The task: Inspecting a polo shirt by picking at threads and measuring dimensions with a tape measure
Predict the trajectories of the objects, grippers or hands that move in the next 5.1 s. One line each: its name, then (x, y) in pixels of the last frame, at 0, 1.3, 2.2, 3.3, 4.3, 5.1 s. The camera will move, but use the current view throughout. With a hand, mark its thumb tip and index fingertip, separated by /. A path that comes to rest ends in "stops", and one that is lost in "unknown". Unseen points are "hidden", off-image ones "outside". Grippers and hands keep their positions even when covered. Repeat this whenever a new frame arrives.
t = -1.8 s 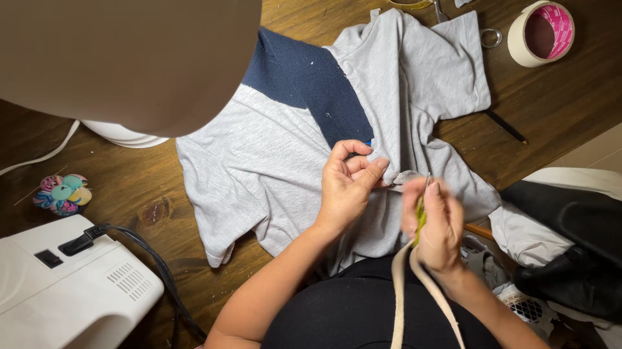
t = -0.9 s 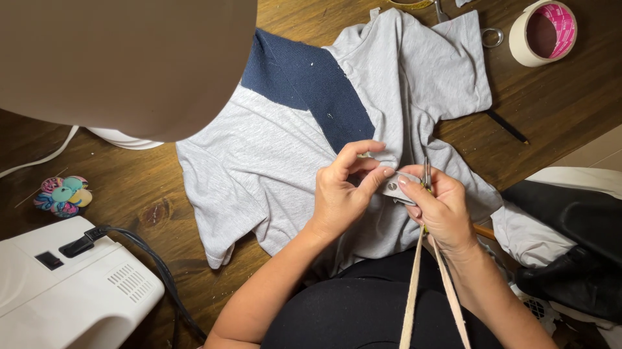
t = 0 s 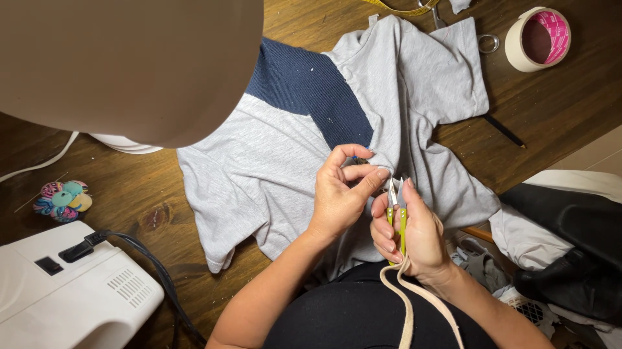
grey polo shirt with navy collar: (335, 153) (334, 154) (332, 150) (318, 168) (317, 156) (315, 152)
yellow-green thread snips: (397, 215) (414, 198) hidden (407, 177) (380, 137) (384, 152)
left hand: (388, 172)/(372, 155) (387, 181)/(381, 158) (371, 172)/(358, 154) (366, 212)/(348, 218) (354, 162)/(360, 169) (350, 162)/(357, 174)
right hand: (410, 180)/(375, 211) (392, 189)/(401, 173) (425, 201)/(429, 173) (375, 170)/(374, 152) (347, 154)/(353, 152) (387, 144)/(366, 139)

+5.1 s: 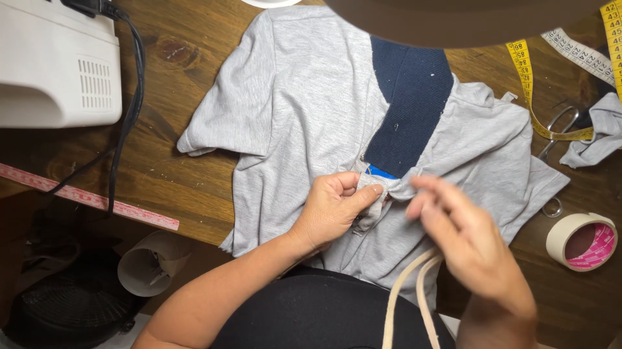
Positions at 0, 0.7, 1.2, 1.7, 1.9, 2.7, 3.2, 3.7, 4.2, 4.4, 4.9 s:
yellow-green thread snips: (415, 210) (404, 220) (403, 223) (401, 222) (401, 220) (404, 237) (424, 206) (420, 212) (418, 206) (425, 206) (395, 225)
left hand: (380, 187)/(374, 201) (379, 194)/(379, 198) (380, 195)/(381, 197) (383, 195)/(382, 200) (380, 196)/(379, 202) (380, 199)/(377, 210) (371, 210)/(354, 222) (382, 212)/(383, 224) (379, 209)/(384, 215) (378, 208)/(383, 216) (375, 211)/(359, 229)
right hand: (427, 208)/(411, 184) (405, 198)/(378, 223) (403, 200)/(381, 227) (399, 200)/(383, 228) (398, 199)/(382, 223) (401, 204)/(379, 226) (385, 199)/(386, 199) (391, 203)/(391, 204) (388, 196)/(387, 199) (398, 192)/(401, 183) (403, 232)/(379, 227)

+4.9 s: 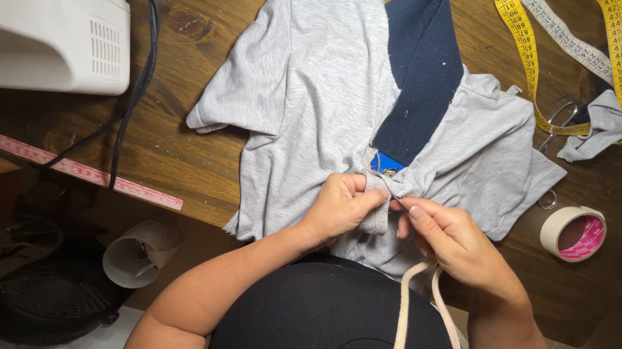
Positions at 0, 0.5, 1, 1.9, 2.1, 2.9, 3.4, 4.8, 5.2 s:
yellow-green thread snips: (405, 207) (451, 195) (417, 171) (400, 202) (400, 203) (399, 202) (399, 204) (429, 176) (420, 178)
left hand: (386, 194)/(371, 211) (383, 194)/(373, 207) (380, 190)/(359, 205) (382, 188)/(348, 200) (382, 188)/(351, 200) (383, 191)/(346, 199) (380, 193)/(360, 209) (382, 197)/(371, 209) (392, 203)/(390, 211)
right hand: (414, 214)/(389, 210) (422, 185)/(424, 163) (395, 177)/(396, 173) (402, 211)/(399, 196) (402, 211)/(399, 198) (397, 209)/(396, 204) (404, 199)/(388, 218) (403, 176)/(407, 177) (393, 183)/(392, 180)

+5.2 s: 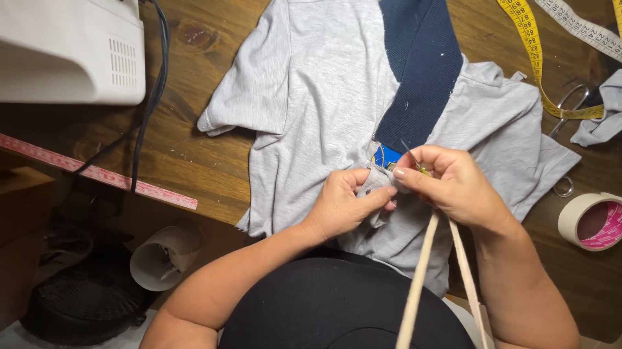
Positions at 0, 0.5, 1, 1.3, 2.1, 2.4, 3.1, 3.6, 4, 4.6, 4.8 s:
yellow-green thread snips: (421, 168) (421, 154) (407, 200) (414, 200) (413, 200) (412, 201) (402, 198) (425, 178) (431, 159) (408, 202) (408, 199)
left hand: (395, 193)/(393, 202) (392, 181)/(392, 192) (387, 180)/(383, 203) (386, 180)/(388, 198) (386, 182)/(386, 200) (389, 180)/(370, 203) (387, 182)/(373, 203) (382, 187)/(383, 201) (382, 190)/(368, 211) (379, 189)/(347, 199) (379, 187)/(349, 199)
right hand: (395, 174)/(393, 171) (399, 160)/(401, 161) (416, 198)/(393, 210) (417, 192)/(393, 205) (416, 190)/(393, 205) (416, 187)/(394, 206) (406, 192)/(392, 213) (395, 183)/(391, 170) (405, 164)/(412, 171) (415, 199)/(392, 219) (412, 195)/(393, 218)

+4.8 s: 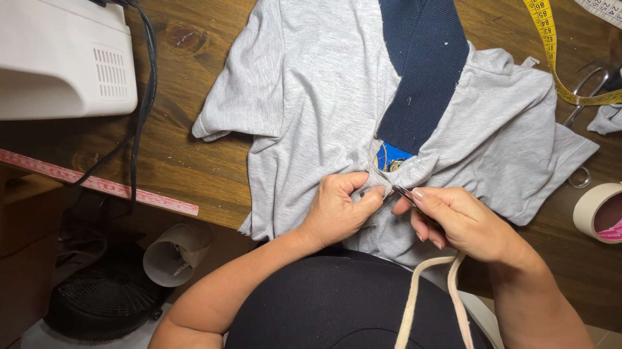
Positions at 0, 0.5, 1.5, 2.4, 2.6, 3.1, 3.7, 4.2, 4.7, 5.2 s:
grey polo shirt with navy collar: (371, 131) (372, 131) (372, 132) (371, 133) (374, 132) (376, 132) (377, 135) (383, 136) (392, 140) (390, 138)
yellow-green thread snips: (411, 199) (410, 199) (405, 196) (455, 194) (420, 180) (425, 174) (455, 167) (423, 173) (434, 165) (414, 198)
left hand: (381, 188)/(349, 202) (382, 189)/(351, 203) (383, 189)/(362, 206) (380, 194)/(348, 203) (379, 197)/(347, 204) (398, 200)/(394, 209) (397, 195)/(400, 203) (385, 193)/(382, 198) (389, 193)/(365, 200) (383, 184)/(387, 175)
right hand: (416, 195)/(396, 218) (414, 196)/(396, 220) (407, 192)/(402, 220) (418, 189)/(411, 171) (390, 186)/(392, 192) (398, 179)/(402, 190) (428, 156)/(438, 143) (391, 177)/(389, 176) (395, 164)/(397, 165) (423, 195)/(394, 222)

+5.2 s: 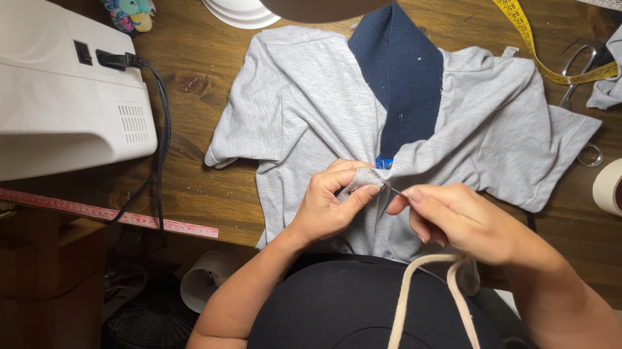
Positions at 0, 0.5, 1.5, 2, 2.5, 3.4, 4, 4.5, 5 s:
yellow-green thread snips: (406, 198) (400, 192) (392, 195) (421, 189) (413, 174) (416, 178) (422, 171) (410, 199) (409, 198)
left hand: (376, 188)/(379, 180) (376, 190)/(375, 186) (377, 191)/(366, 198) (376, 194)/(375, 191) (383, 203)/(373, 197) (388, 197)/(382, 196) (384, 194)/(381, 194) (386, 191)/(387, 188) (387, 192)/(388, 188)
right hand: (413, 194)/(392, 223) (405, 188)/(396, 218) (392, 193)/(401, 216) (387, 190)/(380, 165) (386, 174)/(388, 181) (388, 182)/(391, 189) (394, 169)/(391, 158) (419, 195)/(394, 215) (418, 195)/(399, 218)

